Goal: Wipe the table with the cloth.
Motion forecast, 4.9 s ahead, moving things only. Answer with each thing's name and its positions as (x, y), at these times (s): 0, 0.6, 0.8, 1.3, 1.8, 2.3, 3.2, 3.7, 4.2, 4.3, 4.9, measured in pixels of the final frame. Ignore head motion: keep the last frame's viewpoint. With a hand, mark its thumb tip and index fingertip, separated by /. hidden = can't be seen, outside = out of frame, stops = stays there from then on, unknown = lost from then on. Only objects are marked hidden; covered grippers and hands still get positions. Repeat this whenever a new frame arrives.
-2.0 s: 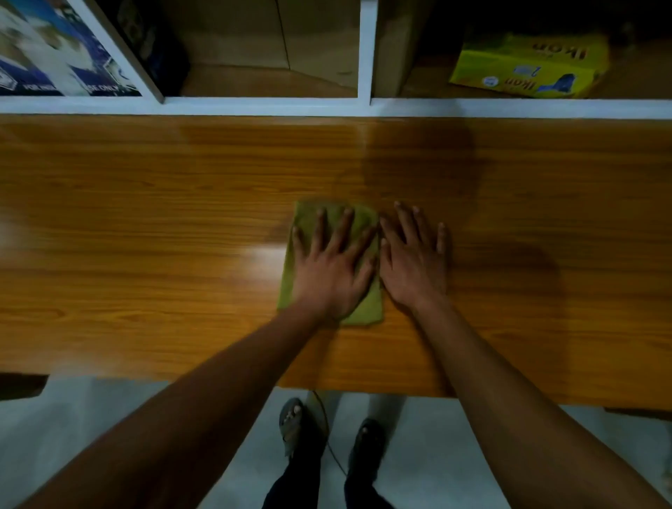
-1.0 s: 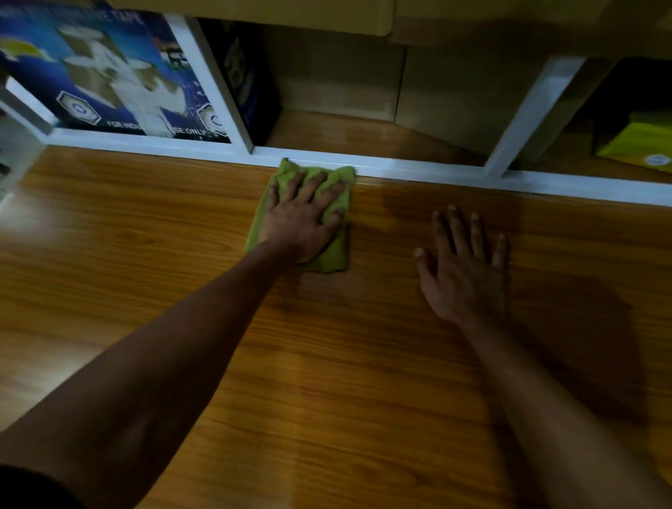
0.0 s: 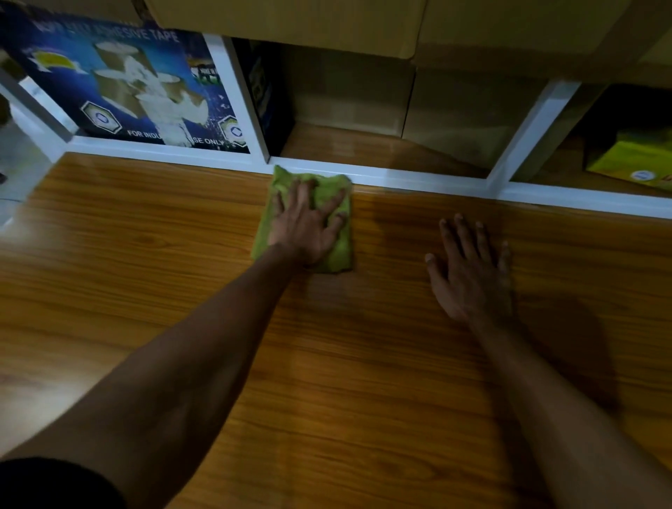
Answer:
green cloth: (307, 220) (275, 217) (370, 230) (517, 247) (546, 277) (560, 311) (544, 253) (553, 284) (621, 497) (586, 409) (583, 403)
left hand: (342, 212)/(340, 185) (308, 207)/(300, 180) (408, 223)/(403, 193) (567, 253)/(558, 220) (600, 276)/(586, 240) (615, 309)/(603, 268) (597, 256)/(576, 224) (608, 289)/(589, 251) outside/(658, 423) (647, 404)/(625, 351) (645, 403)/(621, 349)
right hand: (429, 254)/(449, 218) (427, 252)/(447, 217) (438, 255)/(449, 222) (610, 308)/(603, 270) (649, 341)/(643, 299) (653, 341)/(645, 299) (656, 388)/(657, 340) (658, 388)/(660, 342) outside outside outside

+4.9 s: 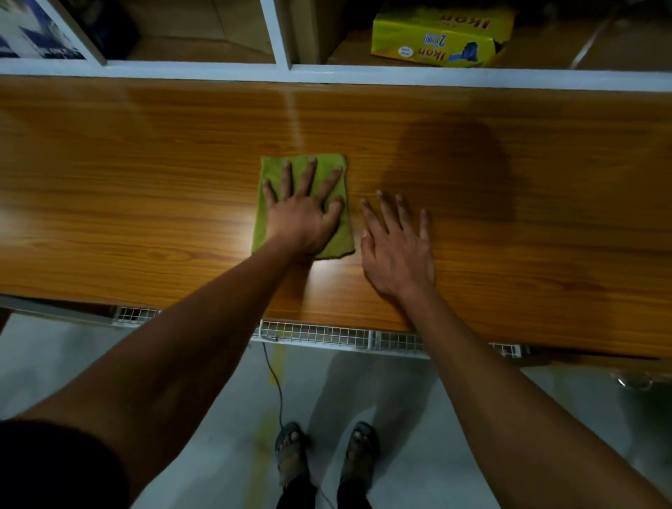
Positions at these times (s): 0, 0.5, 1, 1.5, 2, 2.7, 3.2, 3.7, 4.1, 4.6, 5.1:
green cloth: (303, 207) (306, 211) (384, 211) (387, 243) (386, 269) (407, 244) (412, 211) (405, 123) (402, 126) (406, 137) (421, 228)
left hand: (338, 198)/(333, 167) (340, 205)/(333, 174) (426, 201)/(416, 169) (429, 237)/(422, 199) (431, 267)/(426, 226) (449, 238)/(441, 201) (448, 205)/(441, 168) (437, 114)/(429, 92) (436, 118)/(429, 94) (441, 130)/(435, 105) (460, 224)/(455, 189)
right hand: (366, 230)/(370, 198) (367, 232)/(370, 202) (454, 232)/(460, 199) (455, 232)/(460, 199) (454, 229)/(462, 196) (460, 223)/(463, 192) (469, 174)/(474, 148) (467, 175)/(476, 145) (469, 175)/(475, 147) (467, 176)/(473, 148) (482, 190)/(483, 165)

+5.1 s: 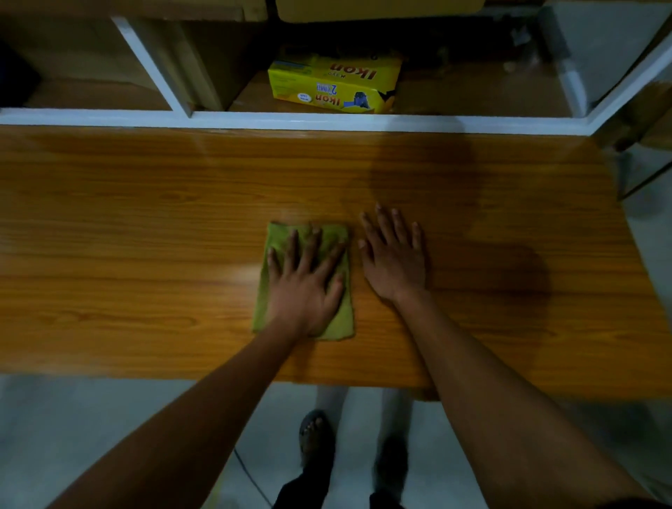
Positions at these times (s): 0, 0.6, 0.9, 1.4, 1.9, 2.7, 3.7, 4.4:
green cloth: (306, 279) (369, 240) (376, 256) (380, 218) (387, 290) (384, 207) (387, 237) (344, 169)
left hand: (341, 274)/(338, 240) (404, 229)/(393, 199) (410, 248)/(401, 217) (416, 212)/(405, 183) (424, 278)/(413, 243) (417, 202)/(410, 174) (418, 235)/(414, 202) (374, 162)/(372, 136)
right hand: (363, 240)/(367, 213) (433, 263)/(434, 231) (434, 263)/(436, 231) (434, 263)/(432, 235) (435, 262)/(436, 230) (437, 259)/(433, 233) (439, 220)/(438, 193) (393, 208)/(397, 181)

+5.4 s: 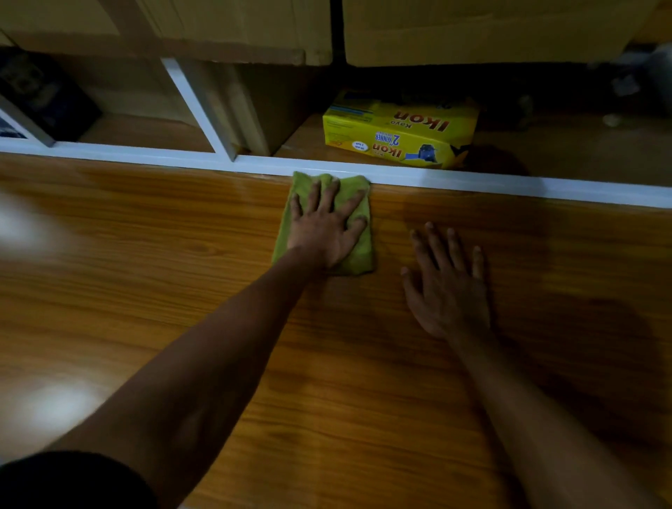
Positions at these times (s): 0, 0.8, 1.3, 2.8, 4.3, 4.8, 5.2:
green cloth: (327, 224) (277, 217) (446, 253) (545, 250) (548, 249) (599, 408) outside
left hand: (360, 219)/(359, 190) (309, 208)/(300, 182) (489, 255)/(484, 221) (606, 253)/(581, 218) (609, 251)/(586, 215) (668, 412)/(641, 354) outside
right hand: (407, 267)/(419, 229) (406, 267)/(416, 230) (534, 328)/(536, 288) (648, 334)/(646, 290) (649, 334)/(647, 289) outside outside

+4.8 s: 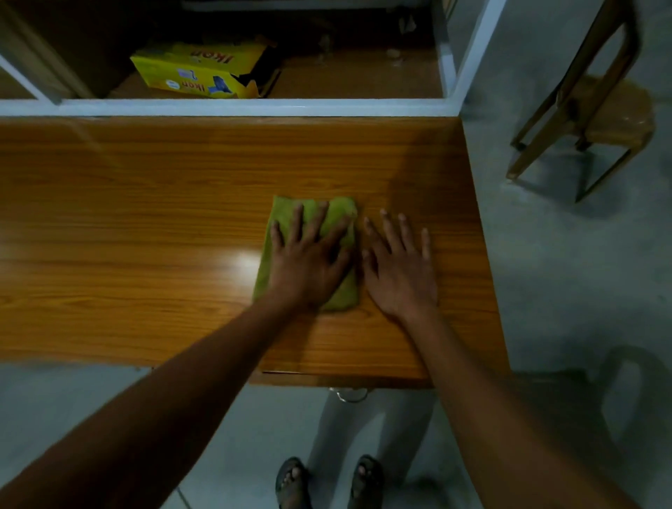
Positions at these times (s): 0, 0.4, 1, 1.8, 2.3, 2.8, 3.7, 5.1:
green cloth: (310, 252) (302, 307) (307, 335) (307, 239) (382, 305) (393, 300) (447, 334) (454, 243)
left hand: (348, 246)/(342, 212) (345, 298)/(339, 258) (350, 323)/(343, 282) (345, 233)/(335, 202) (429, 299)/(416, 261) (332, 276)/(327, 244) (382, 256)/(380, 225) (381, 257)/(379, 225)
right hand: (366, 250)/(371, 218) (366, 250)/(372, 217) (373, 272)/(378, 238) (380, 292)/(384, 254) (446, 329)/(443, 295) (352, 287)/(363, 250) (402, 324)/(406, 280) (422, 234)/(427, 203)

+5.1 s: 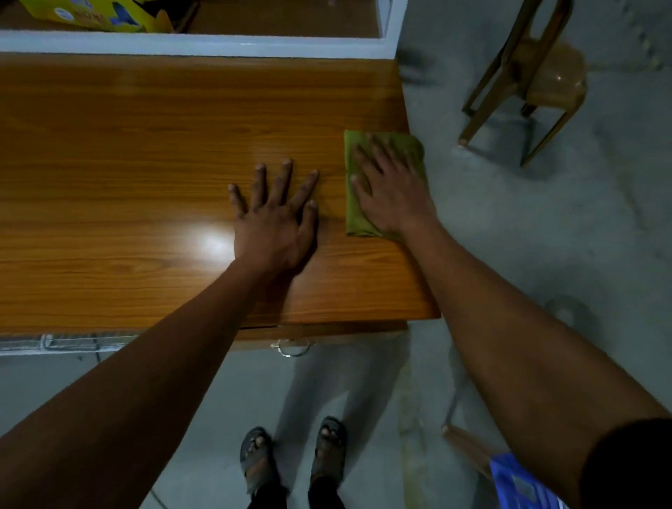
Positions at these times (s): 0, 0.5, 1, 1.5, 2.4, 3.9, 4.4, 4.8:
green cloth: (386, 185) (353, 165) (360, 197) (390, 212) (372, 116) (379, 96) (375, 94) (373, 110)
left hand: (311, 201)/(308, 168) (277, 139)/(270, 112) (277, 133)/(267, 104) (277, 133)/(268, 104) (276, 132)/(267, 103) (289, 108)/(272, 82) stops
right hand: (353, 176)/(359, 145) (304, 158)/(312, 126) (311, 196)/(314, 158) (345, 212)/(352, 170) (332, 109)/(342, 85) (347, 91)/(359, 65) (358, 79)/(378, 61) (348, 100)/(369, 74)

